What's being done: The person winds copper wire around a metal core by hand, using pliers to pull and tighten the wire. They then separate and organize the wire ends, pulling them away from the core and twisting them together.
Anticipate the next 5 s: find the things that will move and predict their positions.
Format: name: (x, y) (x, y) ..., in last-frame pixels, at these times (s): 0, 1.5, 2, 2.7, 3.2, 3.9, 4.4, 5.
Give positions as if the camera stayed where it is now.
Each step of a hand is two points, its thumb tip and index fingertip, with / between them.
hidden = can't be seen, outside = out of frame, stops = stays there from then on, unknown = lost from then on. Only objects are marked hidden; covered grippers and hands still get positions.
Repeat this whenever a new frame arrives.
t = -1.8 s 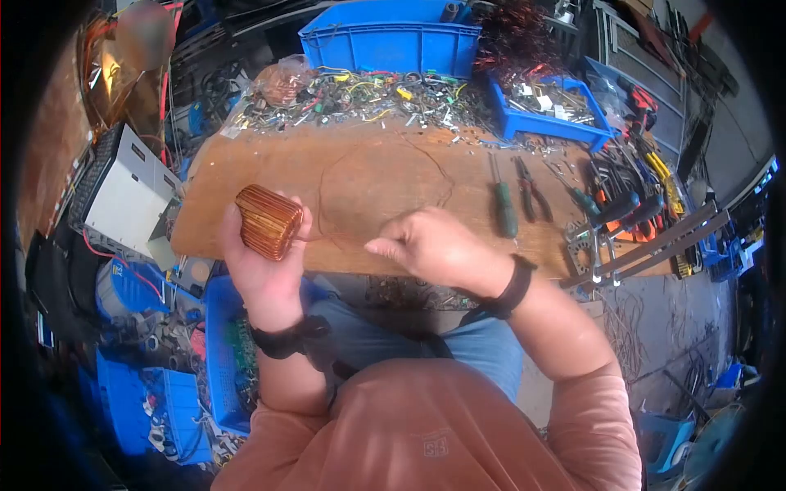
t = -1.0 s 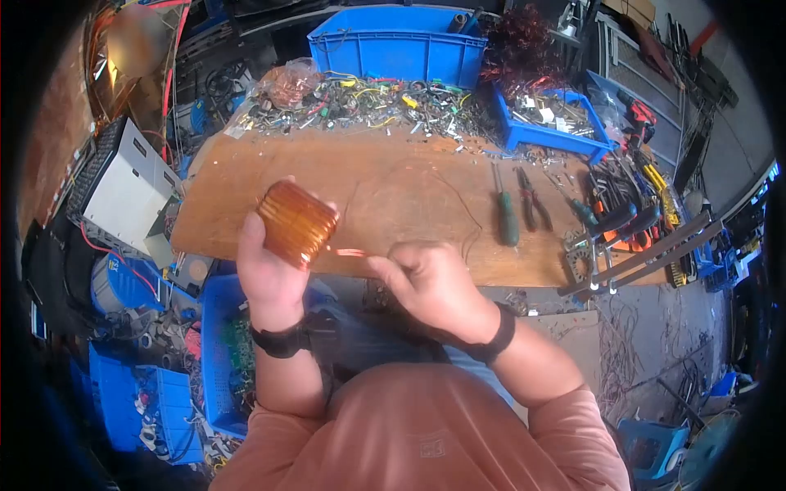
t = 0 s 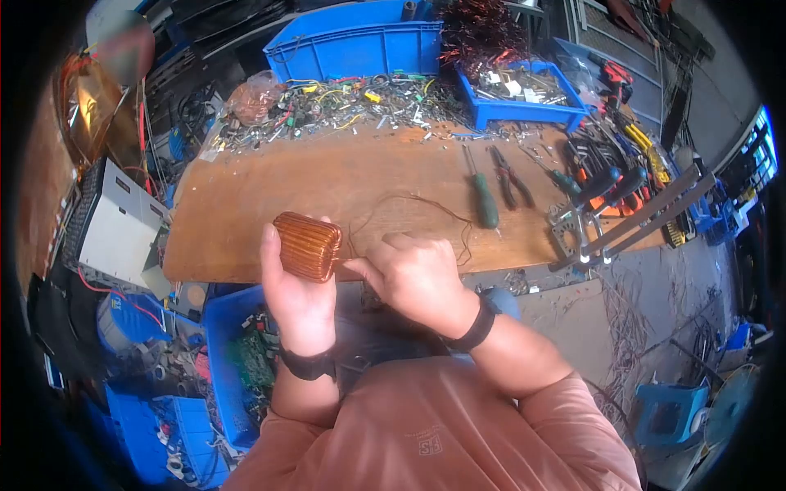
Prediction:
copper wire wound toroidal coil: (307, 247) (334, 249) (347, 254) (308, 253) (307, 251) (338, 261) (228, 300) (181, 305)
left hand: (258, 231)/(286, 216) (288, 236)/(321, 207) (299, 240)/(336, 209) (251, 239)/(296, 205) (258, 233)/(301, 205) (290, 241)/(325, 220) (208, 276)/(222, 264) (164, 305)/(174, 285)
right hand: (357, 266)/(383, 266) (373, 275)/(398, 283) (371, 274)/(386, 280) (385, 299)/(404, 304) (390, 298)/(412, 305) (368, 291)/(391, 296) (295, 324)/(305, 312) (232, 313)/(244, 305)

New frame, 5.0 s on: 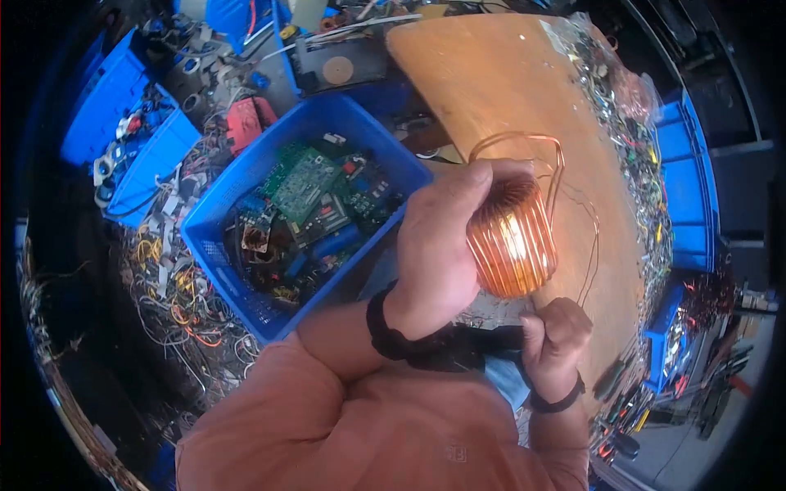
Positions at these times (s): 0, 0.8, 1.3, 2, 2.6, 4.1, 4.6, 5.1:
copper wire wound toroidal coil: (510, 237) (609, 378) (638, 404) (613, 419) (616, 423) (619, 389) (619, 376) (608, 394)
left hand: (468, 165)/(515, 172) (591, 401)/(625, 350) (628, 407)/(660, 387) (643, 404)/(643, 402) (644, 401)/(646, 403) (641, 371)/(651, 367) (639, 358)/(649, 357) (636, 366)/(640, 370)
right hand: (521, 315)/(538, 326) (573, 427)/(573, 424) (590, 437)/(584, 432) (594, 449)/(593, 440) (592, 446)/(591, 436) (586, 438)/(595, 432) (590, 420)/(587, 421) (594, 419)/(596, 412)

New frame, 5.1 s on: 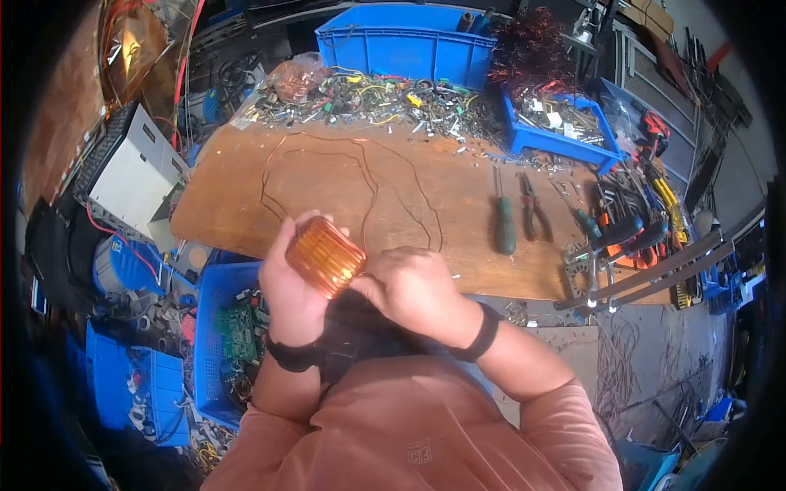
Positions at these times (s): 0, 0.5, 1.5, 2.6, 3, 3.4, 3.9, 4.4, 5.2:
copper wire wound toroidal coil: (325, 257) (295, 261) (316, 264) (322, 249) (348, 231) (367, 238) (390, 235) stops
left hand: (283, 221)/(313, 212) (264, 220)/(289, 217) (279, 221)/(311, 221) (288, 222)/(308, 211) (339, 218)/(347, 204) (389, 231)/(383, 210) (403, 231)/(395, 218) (398, 233)/(390, 208) (403, 241)/(392, 225)
right hand: (354, 285)/(371, 277) (407, 320)/(428, 306) (383, 301)/(398, 278) (372, 269)/(391, 273) (389, 233)/(400, 209) (364, 207)/(365, 223) (388, 199)/(392, 234) (457, 103)/(457, 133) (440, 164)/(430, 219)

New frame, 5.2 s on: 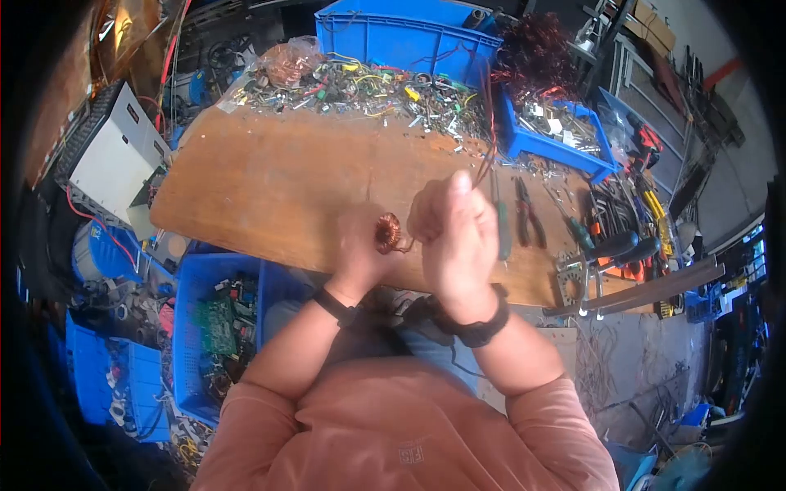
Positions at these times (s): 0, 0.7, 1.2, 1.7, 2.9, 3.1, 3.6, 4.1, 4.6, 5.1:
copper wire wound toroidal coil: (386, 233) (369, 221) (365, 214) (355, 215) (353, 221) (360, 219) (356, 217) (357, 218) (370, 232) (366, 224)
left hand: (399, 242)/(389, 225) (392, 227)/(370, 199) (382, 222)/(363, 192) (377, 221)/(353, 194) (360, 219)/(343, 196) (371, 221)/(353, 194) (374, 221)/(355, 192) (368, 218)/(352, 191) (385, 221)/(369, 201) (380, 221)/(359, 197)
right hand: (463, 173)/(445, 230) (483, 65)/(458, 116) (254, 196)/(255, 215) (422, 305)/(429, 270) (488, 290)/(498, 284) (480, 289)/(491, 282) (472, 272)/(486, 265) (477, 273)/(492, 269) (481, 279)/(497, 276) (479, 281)/(498, 272)

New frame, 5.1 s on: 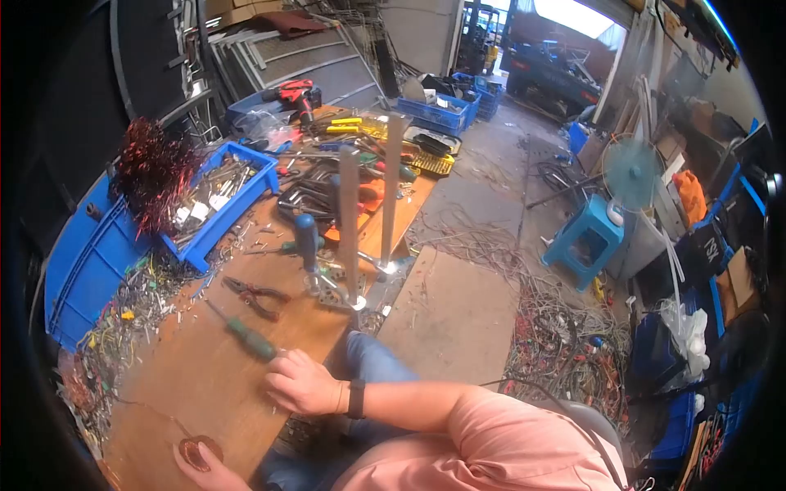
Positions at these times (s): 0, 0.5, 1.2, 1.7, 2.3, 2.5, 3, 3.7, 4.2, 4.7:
right hand: (277, 395)/(271, 379) (276, 393)/(270, 378) (281, 393)/(273, 379) (280, 394)/(272, 380) (280, 394)/(272, 381) (280, 394)/(274, 381) (278, 395)/(276, 380) (279, 397)/(278, 382) (277, 396)/(277, 378) (297, 412)/(288, 395)

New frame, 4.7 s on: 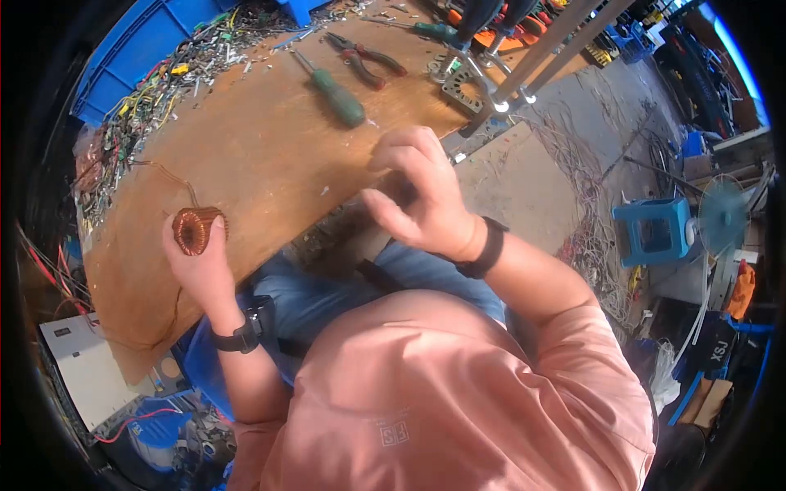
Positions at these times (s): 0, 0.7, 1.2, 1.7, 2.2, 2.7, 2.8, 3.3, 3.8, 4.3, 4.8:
copper wire wound toroidal coil: (198, 230) (111, 289) (95, 294) (109, 267) (97, 270) (110, 277) (110, 281) (129, 273) (134, 269) (134, 268) (144, 273)
left hand: (213, 218)/(178, 215) (96, 295)/(85, 260) (65, 302)/(76, 260) (80, 269)/(96, 237) (74, 275)/(81, 259) (78, 292)/(89, 259) (79, 292)/(91, 258) (95, 286)/(111, 246) (100, 276)/(119, 243) (97, 280)/(115, 244) (107, 283)/(127, 244)
right hand: (371, 196)/(378, 165) (187, 276)/(138, 221) (118, 301)/(111, 254) (131, 275)/(142, 234) (115, 258)/(136, 235) (136, 268)/(157, 248) (144, 277)/(165, 260) (168, 276)/(190, 258) (170, 273)/(197, 255) (163, 274)/(190, 252) (169, 278)/(192, 256)

